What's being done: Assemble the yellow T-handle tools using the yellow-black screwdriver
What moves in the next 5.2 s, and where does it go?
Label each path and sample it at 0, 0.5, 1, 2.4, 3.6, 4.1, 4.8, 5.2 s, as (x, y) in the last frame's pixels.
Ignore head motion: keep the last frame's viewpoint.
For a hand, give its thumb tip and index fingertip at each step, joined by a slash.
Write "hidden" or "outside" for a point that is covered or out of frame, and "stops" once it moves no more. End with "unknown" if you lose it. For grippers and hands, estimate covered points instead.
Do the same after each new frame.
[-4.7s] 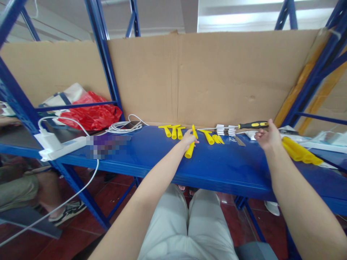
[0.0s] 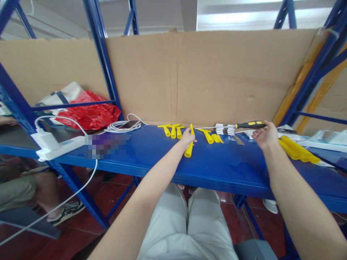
yellow-black screwdriver: (237, 126) (236, 126) (237, 127) (241, 128) (214, 142) (217, 146) stops
right hand: (262, 123)/(265, 126) (261, 124)/(258, 125) (260, 118)/(264, 126) (265, 122)/(263, 125) (228, 139)/(234, 142) (231, 147)/(236, 147) unknown

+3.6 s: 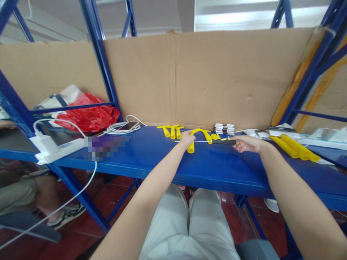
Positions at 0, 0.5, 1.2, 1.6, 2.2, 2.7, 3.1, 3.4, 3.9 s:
black-and-white card sleeve: hidden hidden hidden (227, 126) (223, 115) (209, 124) (202, 120) (202, 123) (208, 123)
left hand: (194, 139)/(192, 132) (193, 138)/(191, 131) (191, 136)/(191, 131) (190, 136)/(190, 130) (190, 136)/(190, 129) (198, 122)/(199, 127) (198, 125)/(197, 128) (196, 126)/(195, 127) (198, 137)/(190, 132)
right hand: (228, 139)/(234, 142) (231, 147)/(236, 147) unknown

